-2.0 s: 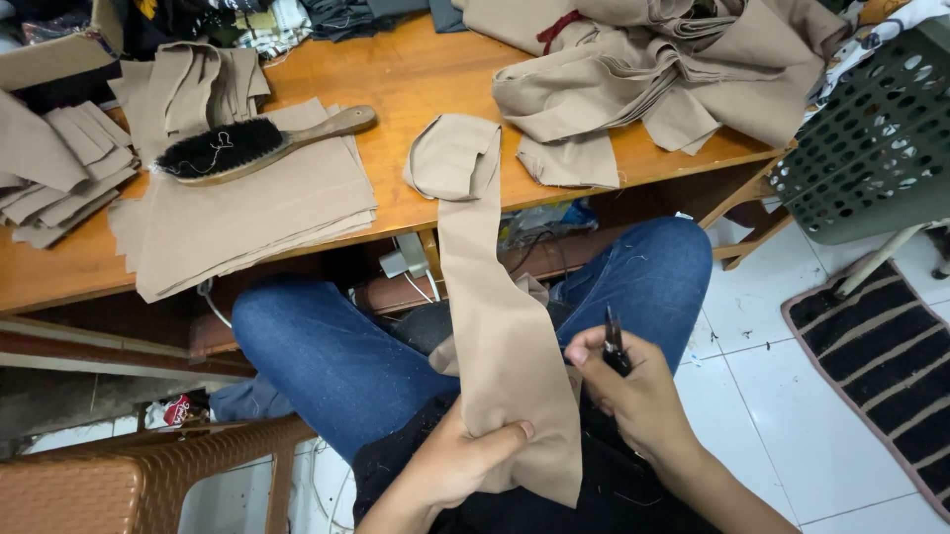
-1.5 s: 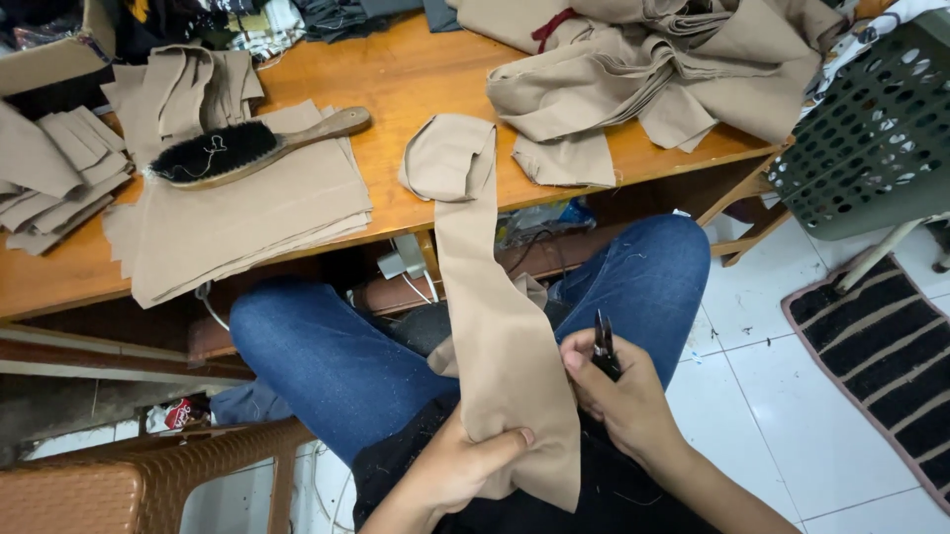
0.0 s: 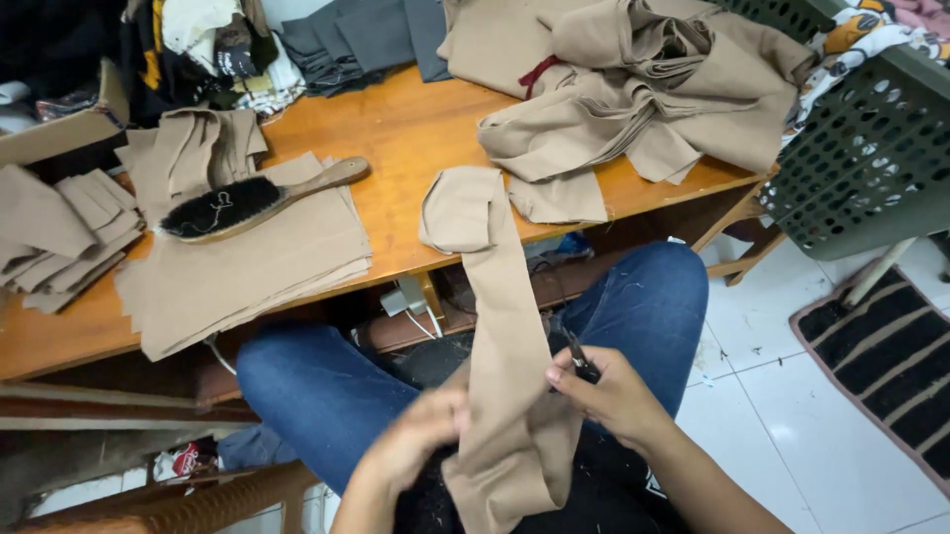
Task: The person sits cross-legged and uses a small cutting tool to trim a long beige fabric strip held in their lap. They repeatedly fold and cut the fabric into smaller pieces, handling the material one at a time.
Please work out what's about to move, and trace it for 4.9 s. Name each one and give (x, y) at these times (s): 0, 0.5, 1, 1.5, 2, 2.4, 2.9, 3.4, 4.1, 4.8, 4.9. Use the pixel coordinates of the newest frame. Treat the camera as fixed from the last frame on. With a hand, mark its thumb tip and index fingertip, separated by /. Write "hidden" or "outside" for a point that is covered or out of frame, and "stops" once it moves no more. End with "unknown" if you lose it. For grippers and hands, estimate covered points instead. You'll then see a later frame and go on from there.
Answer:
small black thread snips: (580, 359) (579, 363) (613, 330) (580, 357) (624, 330) (617, 313) (566, 305) (663, 266) (638, 321) hidden hidden
left hand: (470, 421)/(476, 427) (511, 366)/(519, 350) (513, 382)/(529, 368) (521, 390)/(523, 366) (518, 398)/(509, 365) (524, 406)/(517, 377) (518, 412)/(514, 368) (524, 441)/(526, 418) (529, 440)/(529, 411) (520, 440)/(522, 415) (521, 440)/(525, 413)
right hand: (546, 369)/(553, 382) (546, 370)/(548, 383) (583, 335)/(581, 340) (557, 358)/(542, 369) (591, 334)/(593, 338) (599, 304)/(578, 302) (540, 318)/(543, 328) (636, 253)/(642, 260) (604, 317)/(587, 330) (772, 262)/(792, 259) (898, 275)/(880, 276)

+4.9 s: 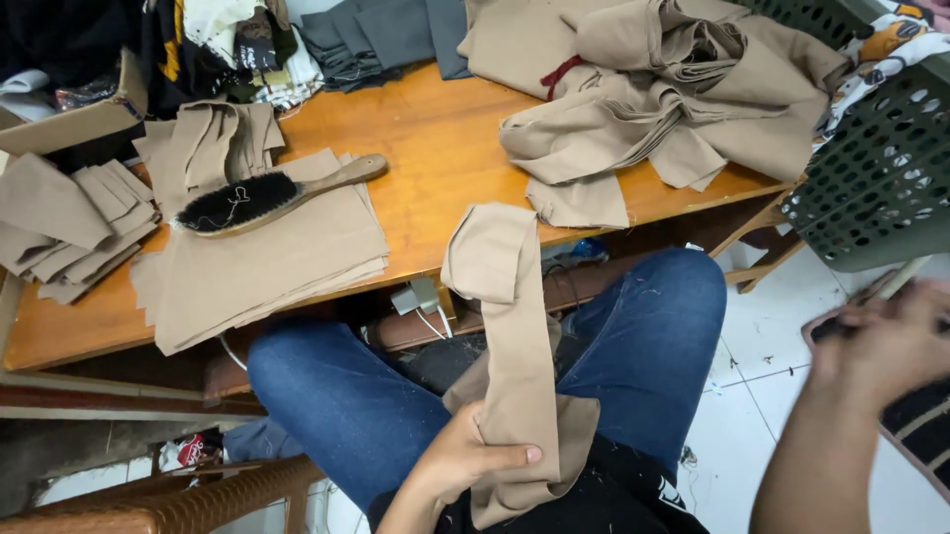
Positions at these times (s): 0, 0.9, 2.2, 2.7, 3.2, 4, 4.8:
long beige fabric strip: (520, 368) (521, 370) (553, 390) (543, 411) (501, 449) (508, 455) (509, 453)
small black thread snips: hidden (603, 283) (664, 312) (600, 296) (586, 453) (568, 457) (567, 448)
left hand: (539, 451)/(541, 421) (545, 458)/(546, 427) outside/(526, 470) (573, 434)/(600, 401) (539, 448)/(499, 359) (555, 461)/(515, 367) (559, 461)/(515, 368)
right hand: (932, 290)/(913, 291) (570, 294)/(573, 300) (662, 299)/(657, 327) (596, 299)/(599, 344) (595, 427)/(580, 470) (575, 438)/(576, 493) (578, 427)/(580, 483)

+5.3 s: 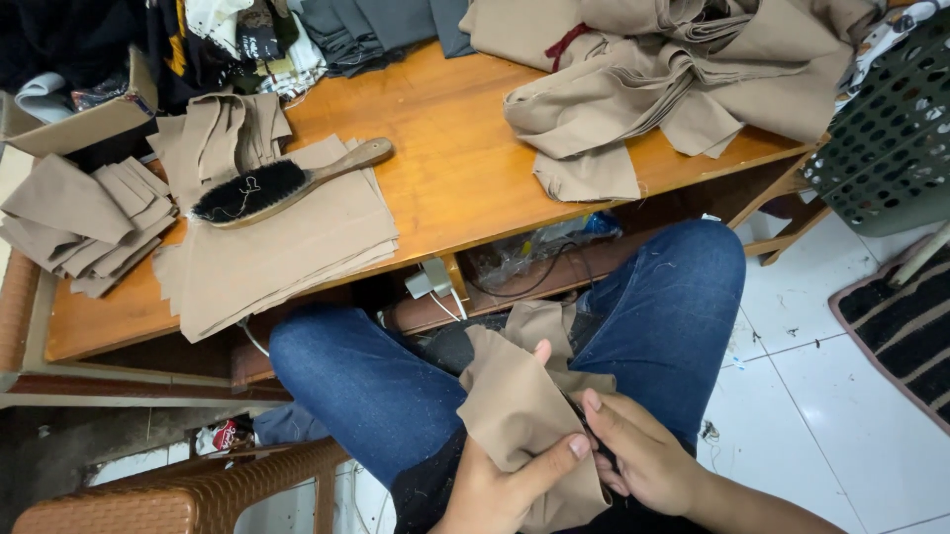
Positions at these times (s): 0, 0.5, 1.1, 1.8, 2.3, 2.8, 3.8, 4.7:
long beige fabric strip: (527, 418) (527, 418) (528, 419) (521, 437) (494, 413) (520, 426) (501, 414) (506, 419)
small black thread snips: (588, 426) (588, 426) (601, 430) (617, 434) (626, 436) (617, 421) (633, 410) (591, 441)
left hand: (579, 438)/(537, 343) (581, 438)/(539, 344) (581, 437)/(539, 345) (495, 410)/(506, 342) (446, 366)/(447, 332) (470, 419)/(496, 332) (561, 437)/(538, 395) (570, 447)/(548, 421)
right hand: (586, 395)/(555, 445) (583, 394)/(580, 454) (580, 391)/(569, 452) (572, 439)/(590, 457) (606, 452)/(574, 443) (569, 428)/(592, 447) (622, 423)/(605, 439) (592, 424)/(597, 493)

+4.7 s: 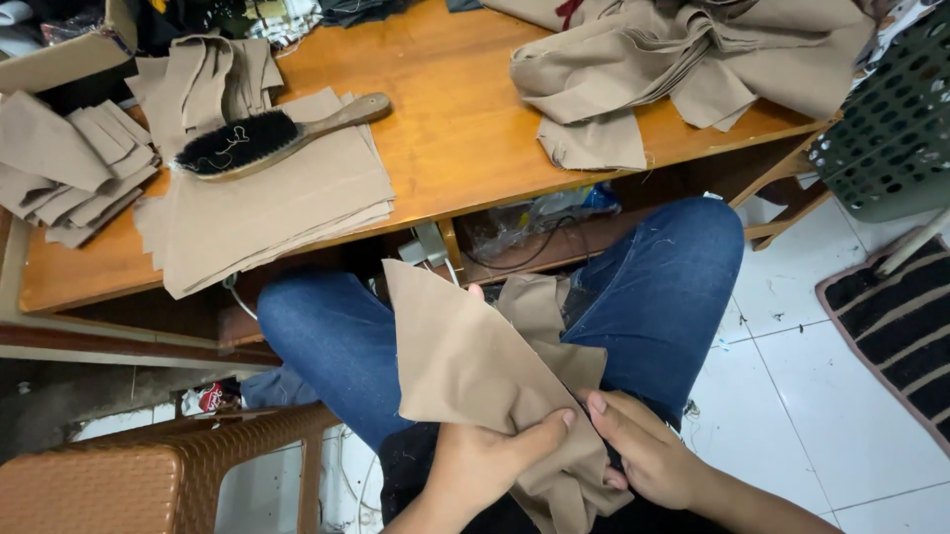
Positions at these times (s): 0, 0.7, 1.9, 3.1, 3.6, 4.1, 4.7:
left hand: (565, 415)/(544, 389) (564, 416)/(552, 393) (562, 411)/(547, 391) (556, 400)/(529, 378) (555, 400)/(521, 366) (554, 398)/(526, 369) (569, 414)/(541, 373)

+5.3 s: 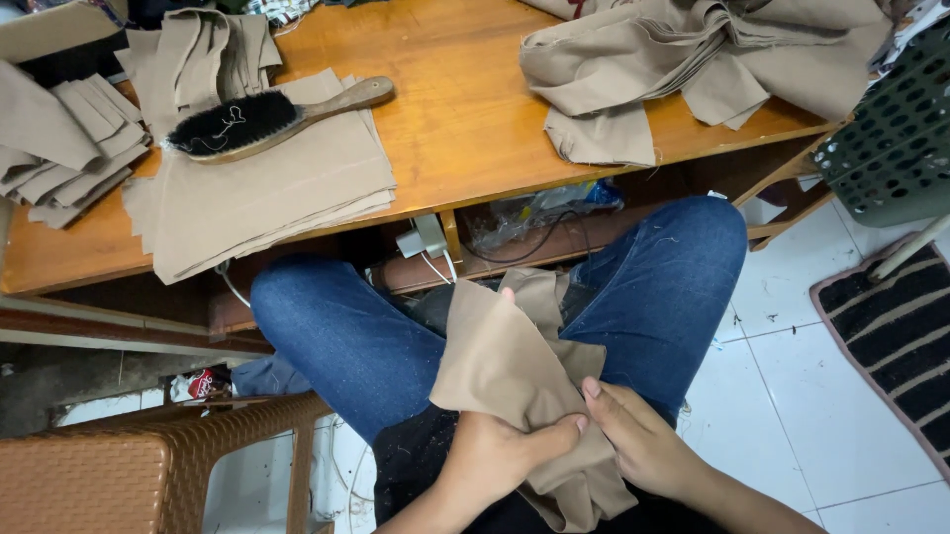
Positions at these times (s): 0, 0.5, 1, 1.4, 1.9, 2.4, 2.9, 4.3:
long beige fabric strip: (525, 392) (529, 393) (540, 402) (539, 405) (545, 423) (563, 420) stops
left hand: (578, 421)/(564, 389) (581, 420)/(573, 394) (594, 430)/(582, 358) (594, 432)/(580, 359) (547, 397)/(541, 344) (567, 373)/(558, 355) (579, 388)/(566, 366) (586, 396)/(581, 395)
right hand: (586, 382)/(602, 439) (597, 378)/(582, 418) (588, 371)/(540, 394) (592, 367)/(540, 374) (577, 397)/(583, 413) (625, 375)/(570, 380) (608, 377)/(558, 398) (610, 376)/(571, 423)

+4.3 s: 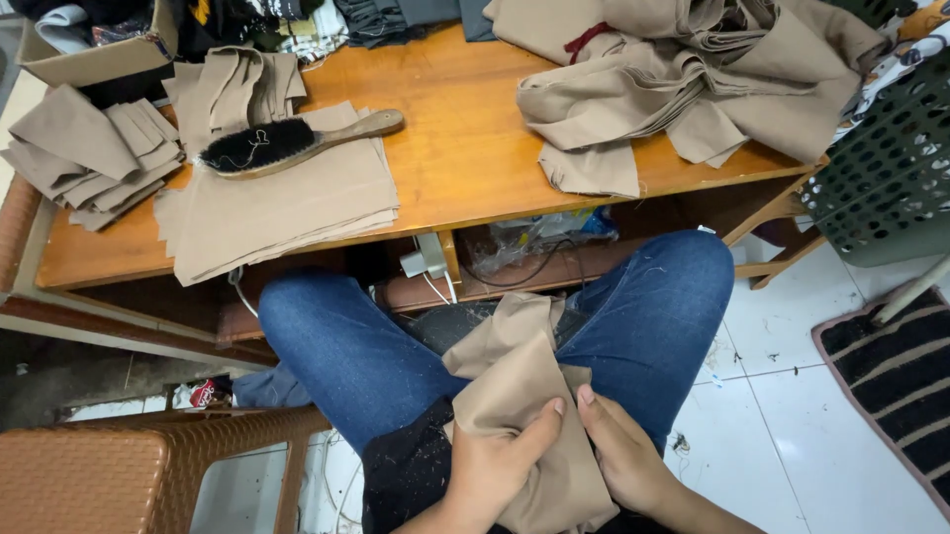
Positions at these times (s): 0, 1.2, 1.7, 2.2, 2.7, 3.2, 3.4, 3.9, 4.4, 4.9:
long beige fabric strip: (534, 423) (522, 401) (526, 400) (511, 401) (506, 394) (517, 404) stops
small black thread snips: hidden hidden hidden (584, 417) (589, 422) (568, 407) (566, 405) hidden hidden hidden
left hand: (556, 400)/(552, 401) (556, 405)/(544, 384) (557, 405)/(548, 379) (529, 416)/(533, 344) (519, 389)/(508, 331) (529, 393)/(534, 368) (538, 395)/(535, 358) (547, 402)/(542, 365) (554, 408)/(542, 360) (557, 408)/(536, 358)
right hand: (583, 387)/(546, 431) (581, 382)/(536, 406) (581, 381)/(534, 404) (558, 424)/(565, 435) (564, 430)/(573, 439) (573, 394)/(525, 408) (573, 392)/(522, 402) (577, 391)/(553, 431) (583, 404)/(549, 411) (579, 392)/(546, 430)

